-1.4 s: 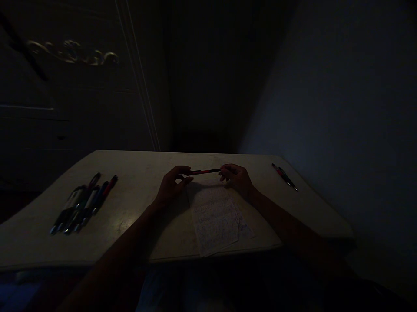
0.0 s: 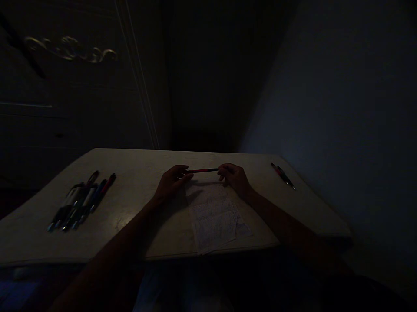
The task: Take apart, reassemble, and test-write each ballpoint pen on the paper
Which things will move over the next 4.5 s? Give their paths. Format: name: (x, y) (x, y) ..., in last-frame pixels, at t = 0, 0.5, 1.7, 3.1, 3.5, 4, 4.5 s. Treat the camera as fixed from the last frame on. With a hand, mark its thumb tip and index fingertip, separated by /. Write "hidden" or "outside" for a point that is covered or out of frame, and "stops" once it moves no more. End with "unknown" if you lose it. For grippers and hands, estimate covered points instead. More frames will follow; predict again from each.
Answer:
pink and black ballpoint pen: (203, 171) (204, 174) (191, 169) (211, 172) (239, 166) (229, 174) (231, 174)
left hand: (192, 176)/(189, 171) (192, 178)/(192, 176) (186, 150)/(188, 150) (200, 151)/(205, 149) (203, 168)/(202, 162) (202, 192)/(203, 185) (202, 192)/(204, 184)
right hand: (218, 169)/(219, 170) (219, 172)/(219, 172) (220, 166)/(218, 177) (213, 176)/(213, 179) (223, 167)/(226, 166) (215, 177)/(216, 176) (216, 177)/(218, 179)

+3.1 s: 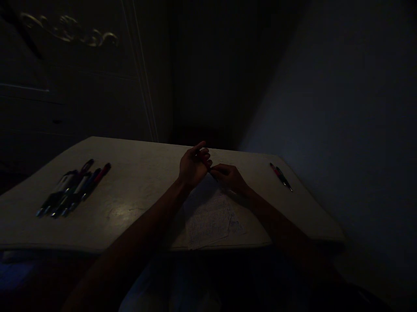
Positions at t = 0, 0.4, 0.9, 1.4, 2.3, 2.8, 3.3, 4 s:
pink and black ballpoint pen: (208, 168) (237, 164) (226, 171) stops
left hand: (198, 146)/(203, 144) (200, 163)/(200, 157) (197, 188)/(200, 180) stops
right hand: (209, 172)/(209, 175) (220, 163)/(224, 163) (212, 173)/(213, 172) (213, 173)/(215, 176) stops

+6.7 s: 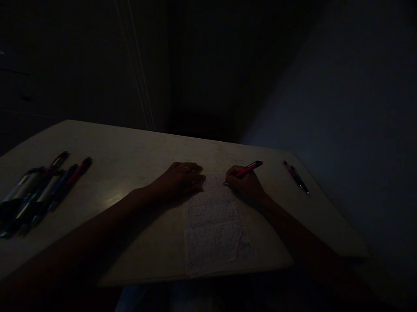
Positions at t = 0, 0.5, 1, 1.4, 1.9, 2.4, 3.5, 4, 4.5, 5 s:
pink and black ballpoint pen: (244, 171) (244, 172) (244, 171) (244, 170) (245, 170) (255, 164) (234, 169) (248, 165) (288, 174) (292, 182)
right hand: (227, 177)/(228, 180) (227, 179)/(227, 182) (227, 178)/(228, 181) (227, 177)/(228, 180) (228, 176)/(229, 179) (234, 165)/(236, 169) (230, 169)/(228, 161) (246, 163)/(244, 152) (284, 179)/(280, 172) (285, 185)/(277, 185)

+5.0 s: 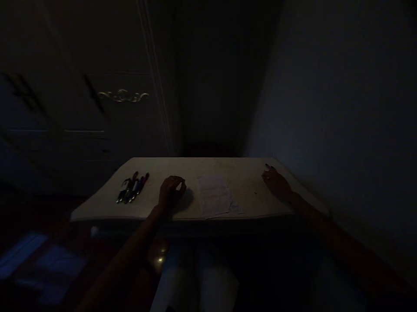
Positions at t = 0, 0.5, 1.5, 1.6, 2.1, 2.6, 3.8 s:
red and black ballpoint pen: (143, 183) (143, 183) (148, 184) (150, 181) (192, 169) (206, 166) (210, 169)
left hand: (181, 182)/(183, 182) (145, 195)/(140, 193) (144, 188)/(142, 191) (144, 183)/(143, 186) (183, 158)/(181, 165) (199, 162)/(196, 167) (211, 174)/(210, 177)
right hand: (263, 176)/(260, 178) (228, 183)/(226, 183) (234, 184)/(232, 184) (233, 184)/(231, 185) (225, 179)/(223, 179) (211, 166)/(210, 166) (206, 166)/(211, 173)

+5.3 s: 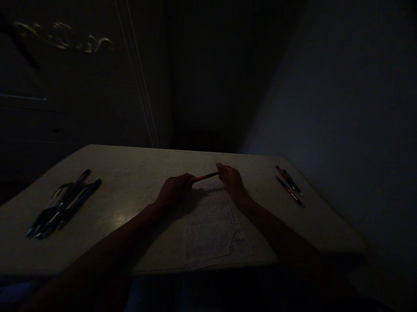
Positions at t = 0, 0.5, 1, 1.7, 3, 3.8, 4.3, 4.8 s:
red and black ballpoint pen: (203, 178) (200, 174) (201, 175) (200, 175) (196, 183) stops
left hand: (196, 179)/(196, 184) (189, 169)/(191, 175) (190, 172)/(190, 178) (188, 170)/(189, 177) (195, 184)/(198, 186) stops
right hand: (218, 162)/(221, 178) (212, 167)/(214, 169) (212, 168)/(214, 177) (211, 170)/(213, 176) (204, 182)/(203, 184) (203, 181)/(204, 190) (209, 183)/(201, 169) (203, 187)/(201, 174)

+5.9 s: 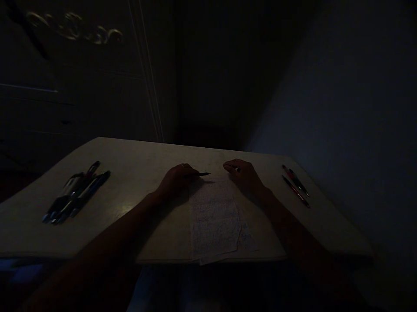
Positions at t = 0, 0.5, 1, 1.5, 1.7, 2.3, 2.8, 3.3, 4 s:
red and black ballpoint pen: (195, 175) (195, 174) (195, 172) (201, 177) (202, 176) (204, 170) stops
small metal pen tip cone: (237, 169) (245, 168) (246, 167) (239, 170) (239, 170) hidden hidden hidden hidden
left hand: (198, 177)/(200, 174) (193, 175)/(199, 174) (191, 173)/(195, 171) (195, 180)/(197, 178) (198, 179)/(197, 174) (193, 168)/(192, 170) stops
right hand: (226, 166)/(222, 167) (241, 171)/(236, 171) (240, 169)/(236, 166) (206, 184)/(200, 175) (208, 179)/(202, 177) (214, 174)/(211, 172) stops

